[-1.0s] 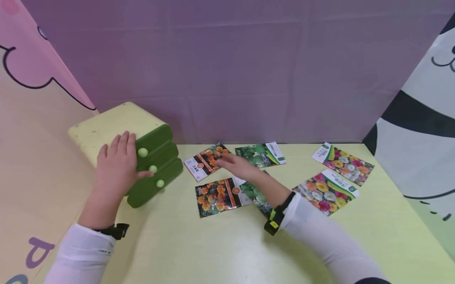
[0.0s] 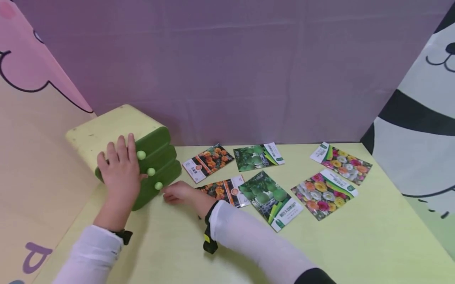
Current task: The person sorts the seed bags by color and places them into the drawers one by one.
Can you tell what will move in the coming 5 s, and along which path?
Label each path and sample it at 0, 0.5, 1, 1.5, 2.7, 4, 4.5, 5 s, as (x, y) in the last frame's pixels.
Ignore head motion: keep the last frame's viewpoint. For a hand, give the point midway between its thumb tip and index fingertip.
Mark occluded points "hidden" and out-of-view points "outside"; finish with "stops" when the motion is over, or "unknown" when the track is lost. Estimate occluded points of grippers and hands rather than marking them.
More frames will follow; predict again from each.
green drawer with round knob: (156, 185) (153, 185) (154, 185) (154, 185) (165, 195) (170, 202) stops
left hand: (141, 155) (139, 155) (139, 157) (138, 155) (136, 156) (131, 150) stops
right hand: (163, 193) (156, 188) (159, 190) (158, 189) (176, 206) (188, 220) (195, 212) (256, 173)

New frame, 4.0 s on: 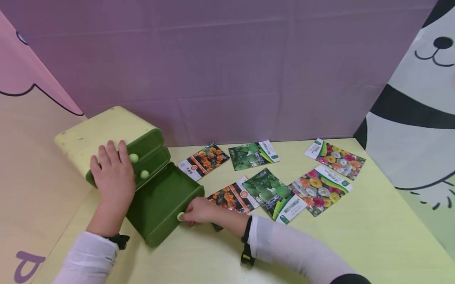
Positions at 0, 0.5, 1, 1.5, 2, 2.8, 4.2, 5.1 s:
green gourd seed packet: (274, 196) (274, 196) (274, 196) (274, 196) (272, 198) (272, 200) (279, 192) (273, 169)
left hand: (123, 152) (124, 154) (125, 154) (125, 153) (124, 153) (123, 153) (124, 153) (156, 147)
right hand: (184, 222) (191, 213) (251, 171) (275, 174) (274, 180) (271, 186) (277, 169) (275, 154)

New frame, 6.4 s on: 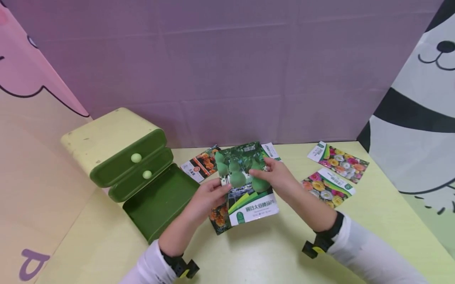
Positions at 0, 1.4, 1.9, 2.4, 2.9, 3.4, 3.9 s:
green gourd seed packet: (246, 183) (205, 182) (178, 197) (172, 198) (174, 198) (168, 194) (164, 199)
green gourd seed packet: (269, 151) (269, 151) (269, 151) (254, 157) (256, 158) (257, 160) (261, 164)
left hand: (234, 183) (193, 182) (160, 196) (156, 197) stops
right hand: (253, 165) (252, 141) (248, 149) (243, 154) (246, 155) (247, 155) (251, 157)

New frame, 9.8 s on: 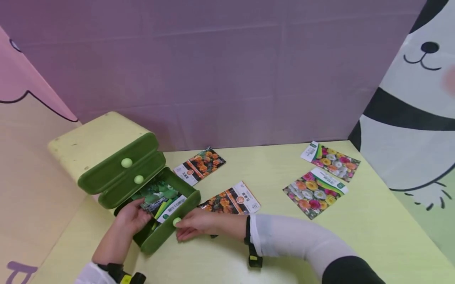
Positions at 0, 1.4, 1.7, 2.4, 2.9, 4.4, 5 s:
green drawer with round knob: (161, 216) (160, 214) (160, 214) (157, 209) (147, 198) (139, 201) (139, 201)
left hand: (151, 195) (134, 145) (123, 152) (118, 152) (118, 152) unknown
right hand: (176, 229) (175, 229) (176, 229) (172, 218) (156, 204) (140, 186) (141, 184)

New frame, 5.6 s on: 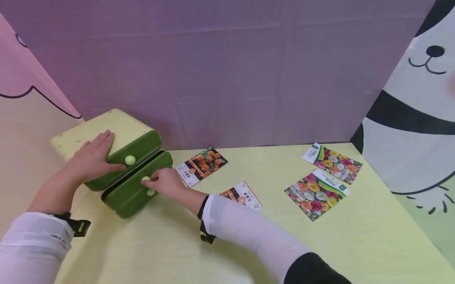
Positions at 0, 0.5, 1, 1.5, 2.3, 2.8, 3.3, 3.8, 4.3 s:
green drawer with round knob: (138, 182) (142, 186) (145, 190) (147, 192) stops
orange marigold seed packet: (202, 166) (202, 166) (202, 166) (202, 166) (202, 166) (202, 166) (200, 166) (206, 168) (210, 172)
right hand: (146, 185) (155, 192) (162, 200) (168, 208) (171, 212) (205, 184) (193, 161) (195, 165) (203, 170)

